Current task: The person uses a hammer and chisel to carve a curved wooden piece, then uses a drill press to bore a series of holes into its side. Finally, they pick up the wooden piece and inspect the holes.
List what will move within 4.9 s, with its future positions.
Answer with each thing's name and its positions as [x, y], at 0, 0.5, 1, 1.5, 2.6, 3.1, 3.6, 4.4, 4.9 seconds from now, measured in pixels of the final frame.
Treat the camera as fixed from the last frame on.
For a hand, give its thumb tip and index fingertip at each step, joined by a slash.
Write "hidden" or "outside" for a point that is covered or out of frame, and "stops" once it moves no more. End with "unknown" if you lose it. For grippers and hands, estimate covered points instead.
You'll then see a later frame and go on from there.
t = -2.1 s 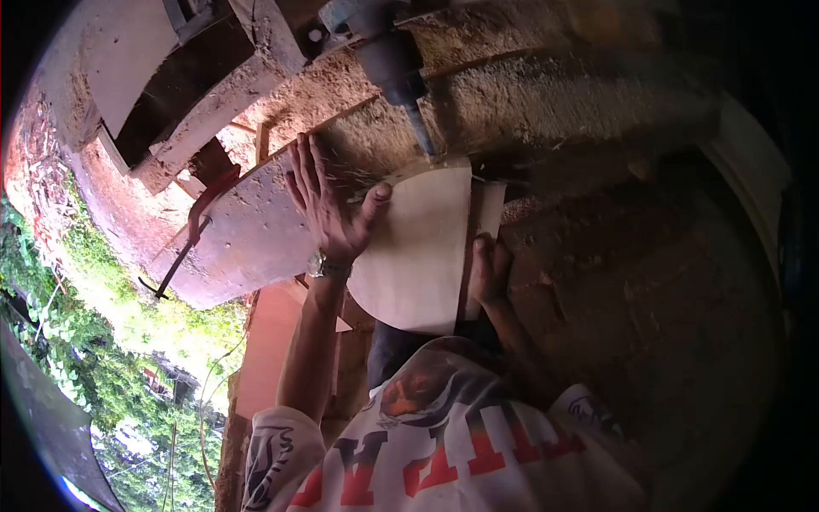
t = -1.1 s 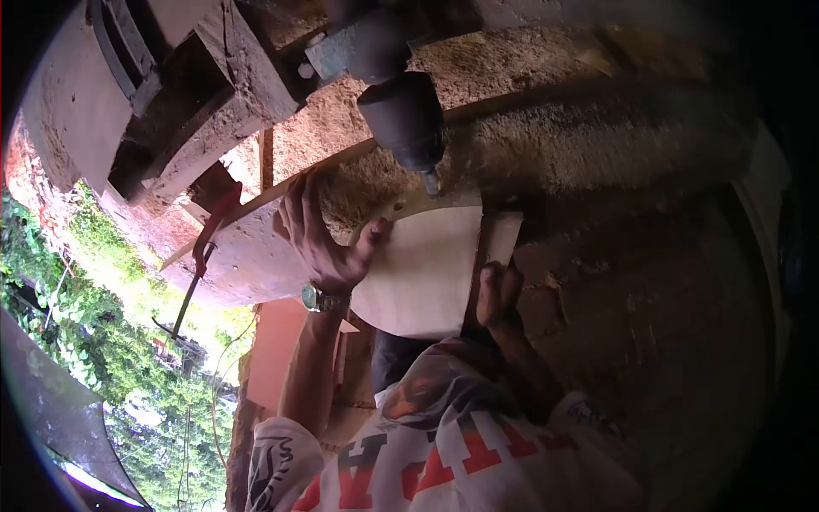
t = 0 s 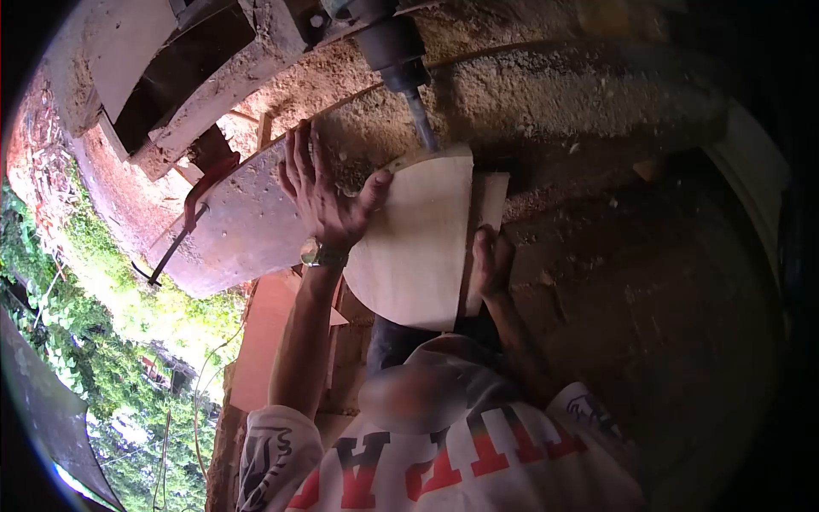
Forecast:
curved pale wooden piece: [417, 241] [407, 201] [409, 213] [422, 252] [426, 239] [428, 234] [429, 230] [430, 224] [428, 215]
left hand: [389, 172]/[317, 122] [368, 127]/[319, 107] [358, 135]/[318, 107] [382, 178]/[327, 132] [405, 184]/[335, 132] [405, 182]/[337, 128] [404, 179]/[338, 128] [402, 173]/[333, 125] [399, 165]/[327, 118]
right hand: [481, 230]/[479, 240] [475, 203]/[471, 205] [478, 207]/[478, 228] [484, 244]/[478, 255] [495, 239]/[488, 245] [493, 235]/[488, 250] [494, 234]/[488, 250] [491, 234]/[489, 253] [494, 222]/[491, 244]

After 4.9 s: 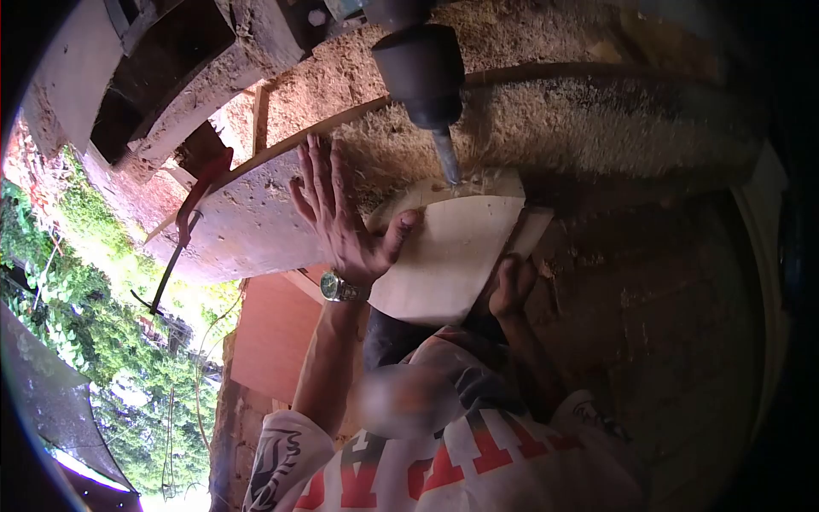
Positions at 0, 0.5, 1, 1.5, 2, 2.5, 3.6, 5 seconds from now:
curved pale wooden piece: [444, 256] [443, 247] [443, 228] [440, 252] [437, 286] [434, 291] [438, 265] [436, 267]
left hand: [419, 212]/[334, 142] [415, 200]/[328, 129] [400, 170]/[329, 117] [399, 178]/[328, 128] [420, 233]/[335, 169] [412, 241]/[347, 181] unknown
right hand: [510, 257]/[502, 273] [510, 250]/[503, 265] [515, 235]/[506, 238] [518, 232]/[507, 238] [506, 269]/[497, 256] [499, 275]/[490, 272] [500, 267]/[493, 272] [501, 265]/[495, 274]

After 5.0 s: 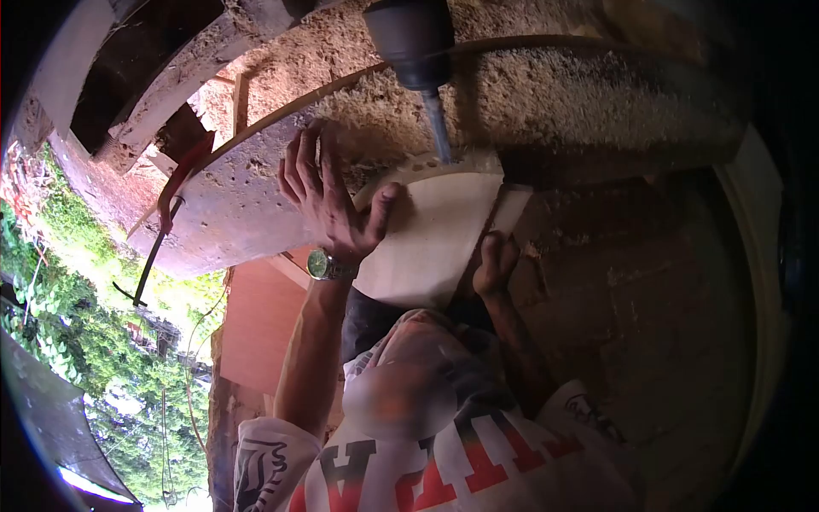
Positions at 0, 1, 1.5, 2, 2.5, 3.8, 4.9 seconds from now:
curved pale wooden piece: [426, 237] [430, 234] [430, 229] [430, 224] [427, 219] [418, 207] [424, 233]
left hand: [399, 185]/[328, 125] [398, 180]/[329, 122] [400, 176]/[330, 116] [403, 172]/[316, 103] [402, 159]/[312, 97] [382, 136]/[306, 99] [393, 166]/[308, 112]
right hand: [492, 235]/[485, 246] [492, 232]/[484, 241] [491, 231]/[485, 213] [490, 227]/[483, 231] [488, 223]/[480, 225] [492, 205]/[484, 207] [495, 220]/[483, 222]

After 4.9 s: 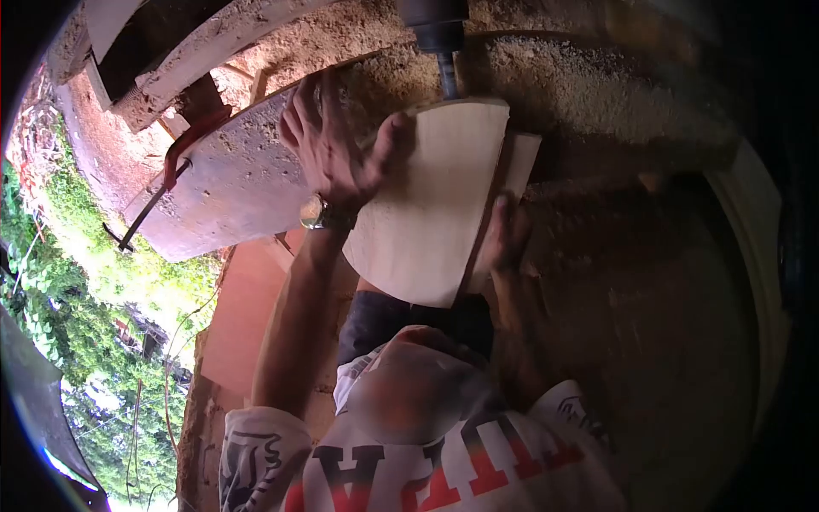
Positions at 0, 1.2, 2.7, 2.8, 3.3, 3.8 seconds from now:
left hand: [407, 121]/[333, 68] [416, 171]/[340, 101] [419, 191]/[342, 124] [418, 189]/[340, 123] unknown
right hand: [502, 200]/[489, 209] [506, 184]/[514, 176] [509, 188]/[525, 172] [508, 187]/[524, 171] [512, 176]/[521, 166] [507, 175]/[522, 163]

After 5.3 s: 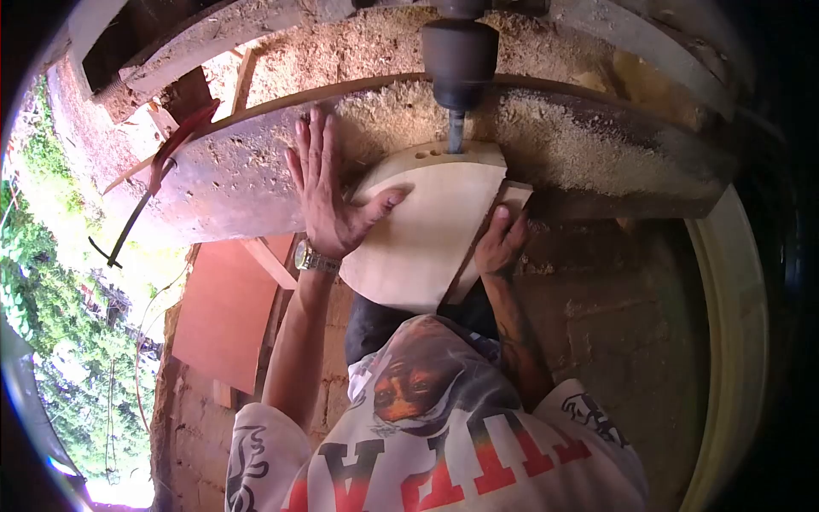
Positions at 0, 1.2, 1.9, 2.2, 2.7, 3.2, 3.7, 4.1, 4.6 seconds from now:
curved pale wooden piece: [425, 229] [423, 221] [420, 247] [421, 248] [424, 246] [426, 236] [429, 220] [432, 206] [430, 231]
left hand: [408, 194]/[328, 116] [409, 181]/[329, 99] [409, 213]/[336, 135] [410, 215]/[337, 135] unknown
right hand: [494, 206]/[512, 196] [501, 198]/[507, 192] [492, 224]/[501, 215] [492, 225]/[503, 213] [494, 229]/[503, 215] [499, 218]/[509, 202] [506, 204]/[514, 193] [512, 184]/[517, 178] [507, 203]/[509, 198]

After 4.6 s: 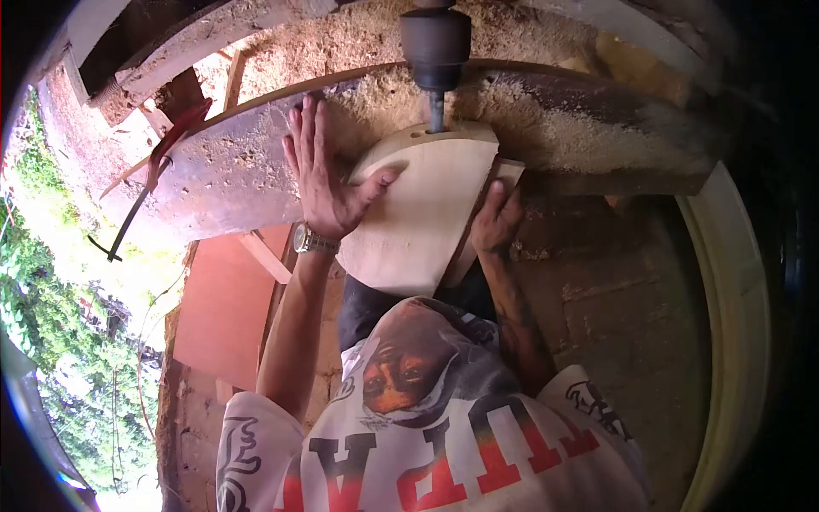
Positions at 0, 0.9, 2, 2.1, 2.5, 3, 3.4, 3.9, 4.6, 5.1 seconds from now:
curved pale wooden piece: [418, 211] [415, 200] [398, 205] [398, 202] [402, 202] [397, 199] [394, 207] [404, 201] [410, 229] [414, 230]
left hand: [401, 174]/[319, 103] [391, 147]/[303, 84] unknown
right hand: [492, 182]/[495, 178] [492, 156]/[502, 154] [483, 179]/[483, 174] [483, 180]/[482, 176] [488, 181]/[485, 176] [483, 169]/[490, 166] [475, 175]/[485, 170] [486, 170]/[491, 167] [482, 207]/[490, 198] [486, 211]/[486, 204]

